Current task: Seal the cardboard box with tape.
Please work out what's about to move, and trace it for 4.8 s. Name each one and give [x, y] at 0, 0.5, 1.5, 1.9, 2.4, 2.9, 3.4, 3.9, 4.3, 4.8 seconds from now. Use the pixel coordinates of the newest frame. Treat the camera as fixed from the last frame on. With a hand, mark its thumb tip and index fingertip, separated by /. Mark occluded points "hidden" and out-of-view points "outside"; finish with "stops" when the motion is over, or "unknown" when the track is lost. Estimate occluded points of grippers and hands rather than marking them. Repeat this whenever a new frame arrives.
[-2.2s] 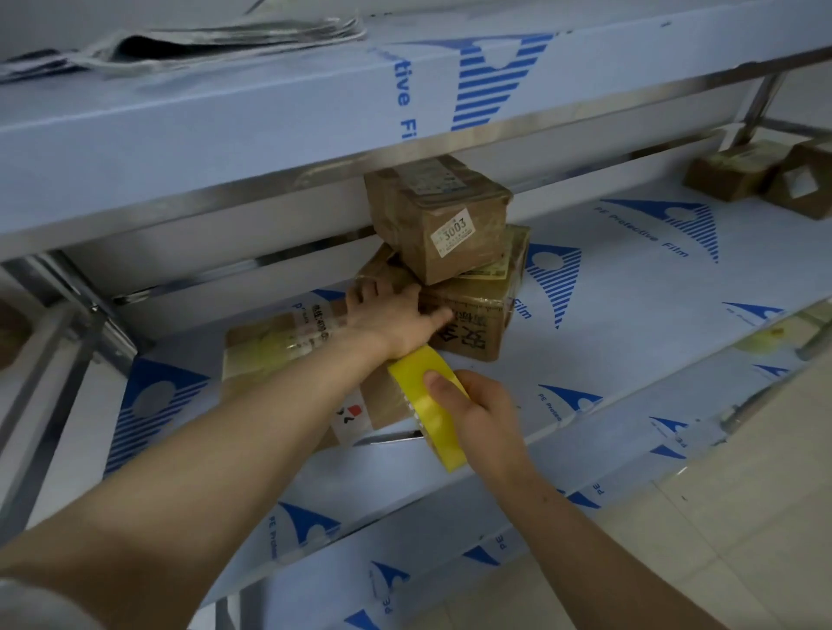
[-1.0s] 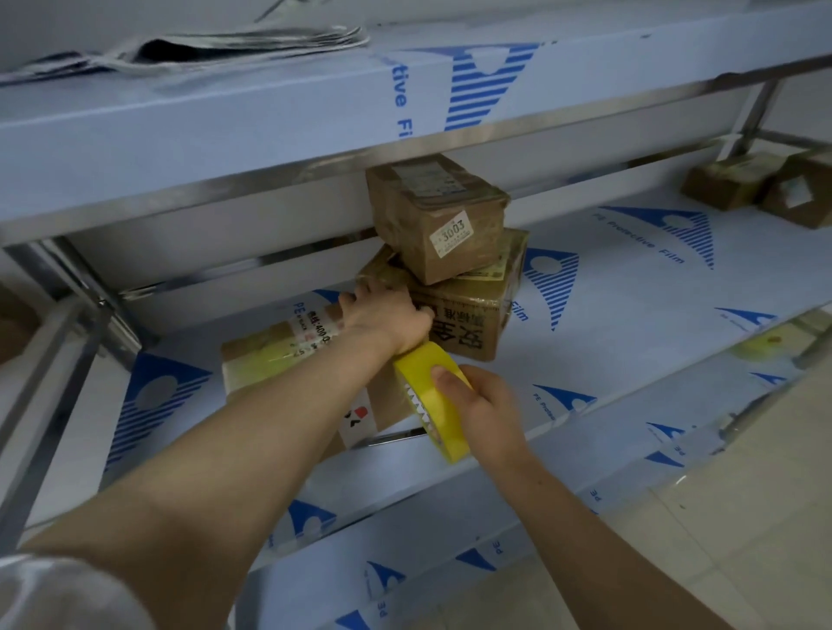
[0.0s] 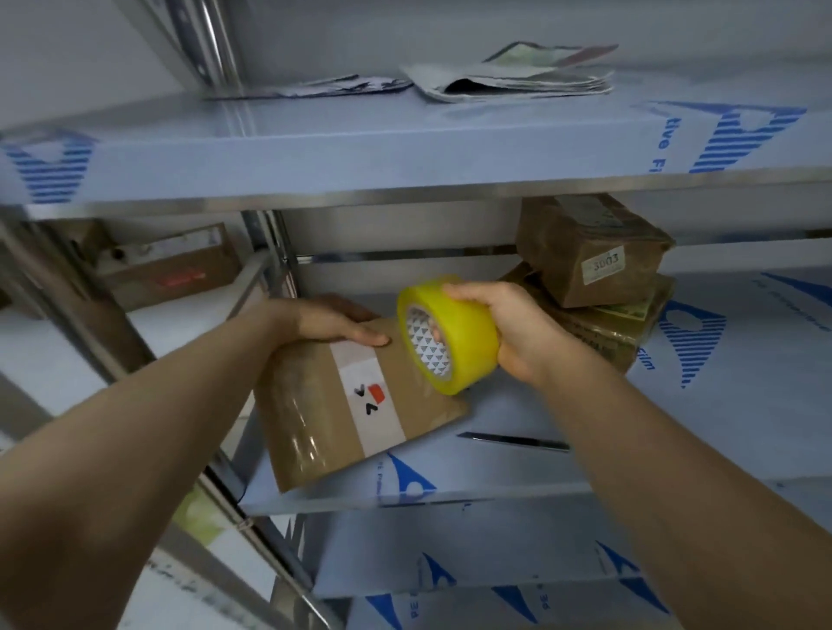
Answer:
cardboard box with white printed tape and shipping label: [354, 396] [359, 380] [358, 382] [357, 378] [351, 371] [352, 384] [351, 374] [351, 381] [367, 402] [376, 383]
yellow tape roll: [447, 335] [407, 293] [427, 438] [426, 433] [429, 431] [430, 428] [429, 426] [431, 426] [455, 349] [424, 292]
left hand: [398, 352]/[387, 338] [397, 403]/[385, 315] [400, 374]/[385, 335] [423, 296]/[410, 321] [465, 337]/[430, 301] [434, 296]/[400, 310] [423, 291]/[405, 317] [393, 413]/[402, 330] [410, 366]/[402, 356] [427, 389]/[411, 306]
right hand: [433, 288]/[431, 300] [398, 274]/[406, 285] [413, 407]/[426, 446] [413, 400]/[422, 444] [420, 403]/[426, 439] [423, 404]/[429, 442] [421, 397]/[426, 434] [426, 388]/[429, 419] [433, 299]/[436, 317] [412, 273]/[414, 295]

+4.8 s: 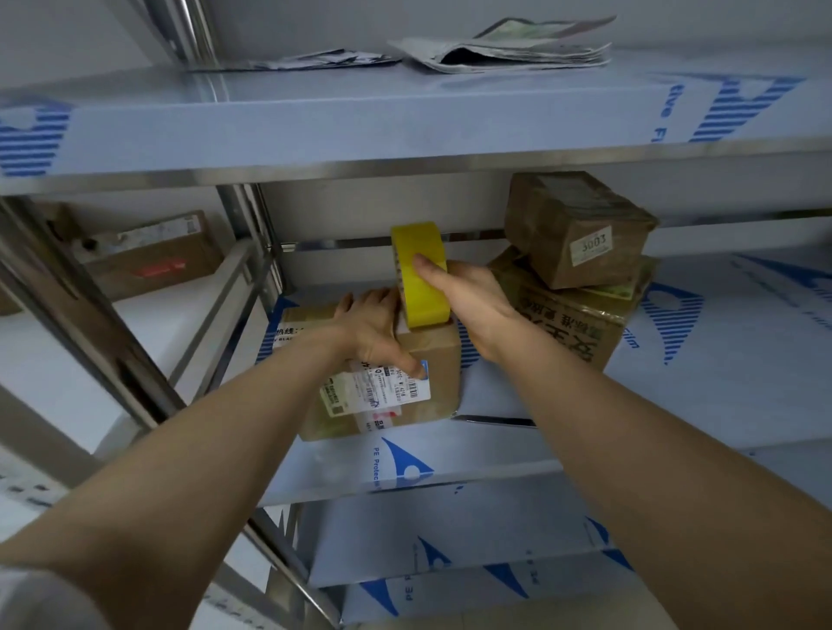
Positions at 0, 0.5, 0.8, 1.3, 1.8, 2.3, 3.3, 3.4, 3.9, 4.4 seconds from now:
cardboard box with white printed tape and shipping label: [370, 369] [370, 367] [370, 366] [363, 362] [369, 368] [357, 356] [360, 374] [374, 367] [365, 396] [364, 391]
yellow tape roll: [420, 274] [454, 394] [453, 420] [449, 413] [449, 420] [443, 413] [446, 325] [438, 308] [408, 310] [417, 316]
left hand: [423, 373]/[404, 291] [417, 367]/[397, 284] [413, 374]/[397, 284] [465, 292]/[425, 283] [452, 253]/[427, 282] [493, 318]/[449, 279] [404, 330]/[394, 330] [399, 311]/[388, 306] [374, 419]/[390, 316] [407, 411]/[391, 311]
right hand: [407, 255]/[409, 278] [449, 362]/[449, 407] [448, 398]/[451, 435] [441, 386]/[453, 437] [459, 397]/[450, 438] [447, 386]/[456, 431] [433, 283]/[436, 297] [425, 255]/[429, 278] [393, 267]/[396, 299] [391, 287]/[394, 315]

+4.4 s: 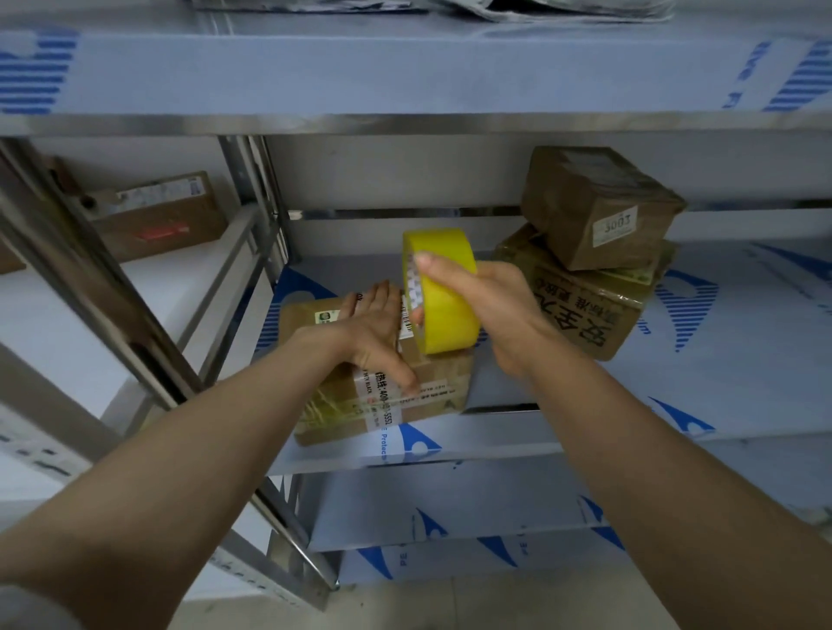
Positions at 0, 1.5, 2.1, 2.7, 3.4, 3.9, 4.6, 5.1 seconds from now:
cardboard box with white printed tape and shipping label: [374, 366] [363, 364] [360, 356] [360, 362] [368, 364] [354, 384] [365, 349] [366, 348]
yellow tape roll: [439, 291] [465, 437] [464, 438] [461, 439] [461, 436] [489, 354] [446, 292] [469, 404]
left hand: [419, 388]/[403, 285] [441, 267]/[420, 296] [501, 311]/[463, 281] [476, 297]/[429, 265] [425, 391]/[436, 295] [420, 352]/[402, 343] [424, 356]/[407, 272] [423, 356]/[402, 265]
right hand: [413, 259]/[414, 289] [454, 406]/[460, 455] [455, 403]/[455, 442] [452, 402]/[453, 441] [451, 396]/[451, 435] [480, 314]/[469, 330] [418, 230]/[417, 275] [469, 352]/[452, 397]

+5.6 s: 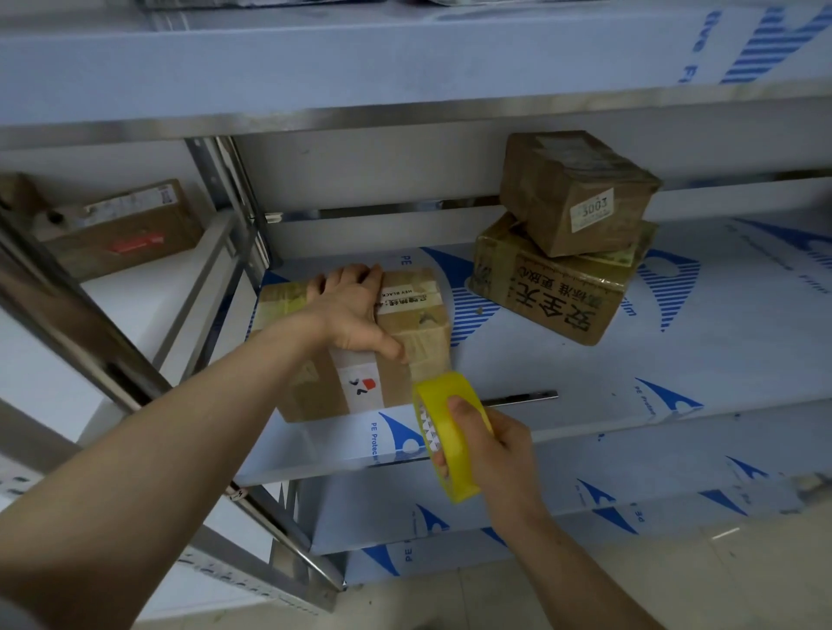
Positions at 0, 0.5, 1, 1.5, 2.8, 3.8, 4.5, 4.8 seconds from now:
yellow tape roll: [450, 435] [447, 432] [447, 433] [445, 428] [445, 423] [431, 277] [450, 416] [443, 437]
left hand: [405, 354]/[381, 261] [477, 287]/[421, 253] [427, 240]/[409, 277] [482, 284]/[437, 258] [489, 310]/[430, 251] [413, 380]/[393, 279] [413, 370]/[390, 280] [412, 377]/[391, 281]
right hand: [449, 399]/[442, 434] [443, 397]/[435, 431] [444, 399]/[436, 437] [441, 391]/[433, 423] [437, 383]/[432, 416] [397, 241]/[410, 269] [441, 370]/[426, 399] [436, 401]/[429, 422]

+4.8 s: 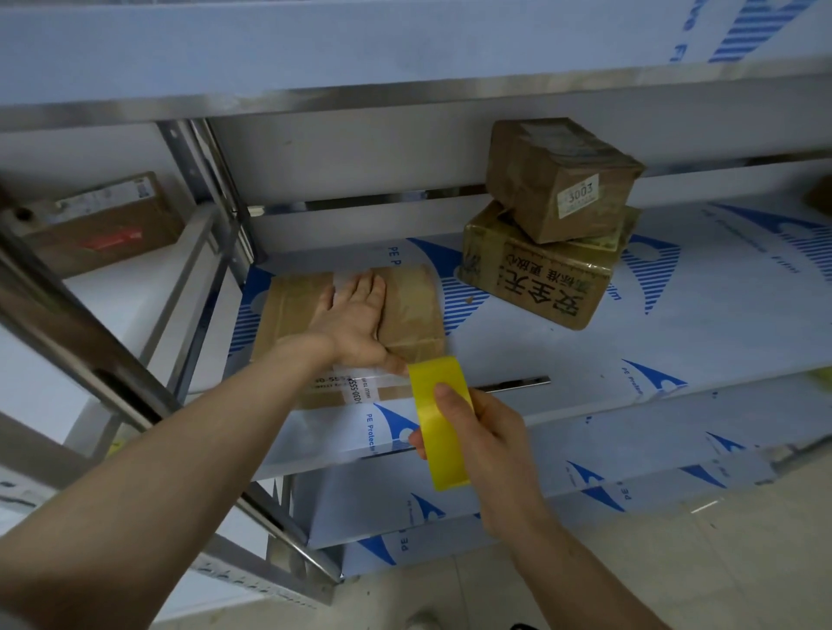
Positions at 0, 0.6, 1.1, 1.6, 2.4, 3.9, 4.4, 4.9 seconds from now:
cardboard box with white printed tape and shipping label: [348, 335] [338, 338] [344, 333] [343, 332] [345, 352] [357, 345] [348, 341] [340, 332]
yellow tape roll: [442, 422] [439, 411] [445, 409] [445, 410] [469, 301] [453, 378] [449, 370] [451, 370]
left hand: [406, 366]/[381, 272] [446, 257]/[408, 263] [447, 246]/[413, 252] [465, 300]/[421, 257] [401, 310]/[378, 333] [437, 277]/[397, 260] [409, 235]/[400, 257] [469, 262]/[418, 230]
right hand: [434, 387]/[427, 408] [439, 372]/[430, 407] [443, 370]/[436, 407] [442, 371]/[434, 407] [465, 260]/[439, 268] [452, 336]/[453, 374] stops

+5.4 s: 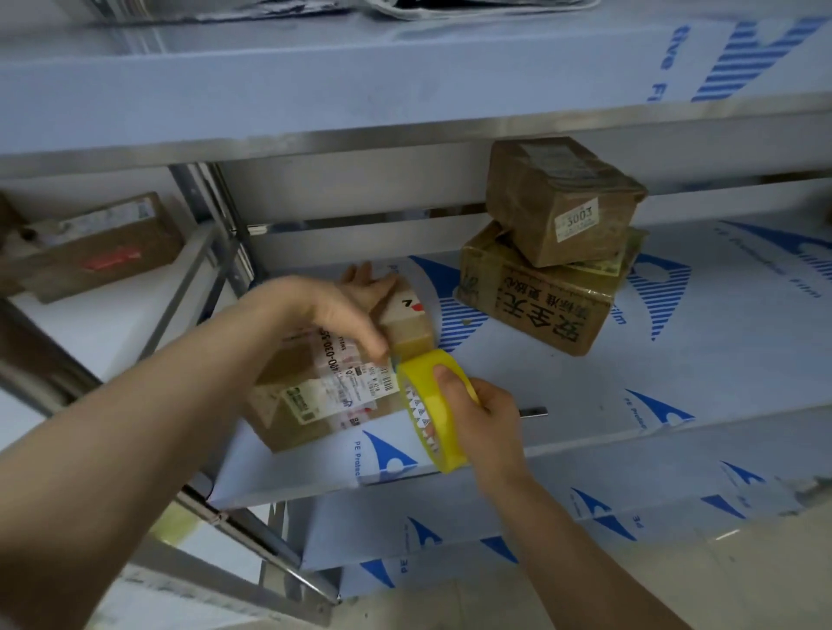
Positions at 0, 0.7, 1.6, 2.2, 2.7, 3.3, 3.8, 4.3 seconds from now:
cardboard box with white printed tape and shipping label: [338, 361] [342, 373] [345, 367] [341, 366] [348, 370] [334, 360] [331, 392] [331, 339]
yellow tape roll: [437, 409] [403, 276] [448, 433] [438, 444] [436, 438] [436, 437] [455, 406] [391, 244]
left hand: [390, 367]/[390, 268] [405, 398]/[381, 303] [405, 387]/[377, 295] [450, 296]/[400, 269] [413, 257]/[401, 290] [486, 338]/[451, 290] [380, 367]/[392, 333] [397, 342]/[371, 264]
right hand: [439, 364]/[445, 410] [381, 228]/[399, 253] [434, 380]/[425, 418] [428, 395]/[432, 447] [422, 390]/[430, 443] [430, 391]/[432, 441] [442, 350]/[435, 373] [372, 211]/[383, 231]

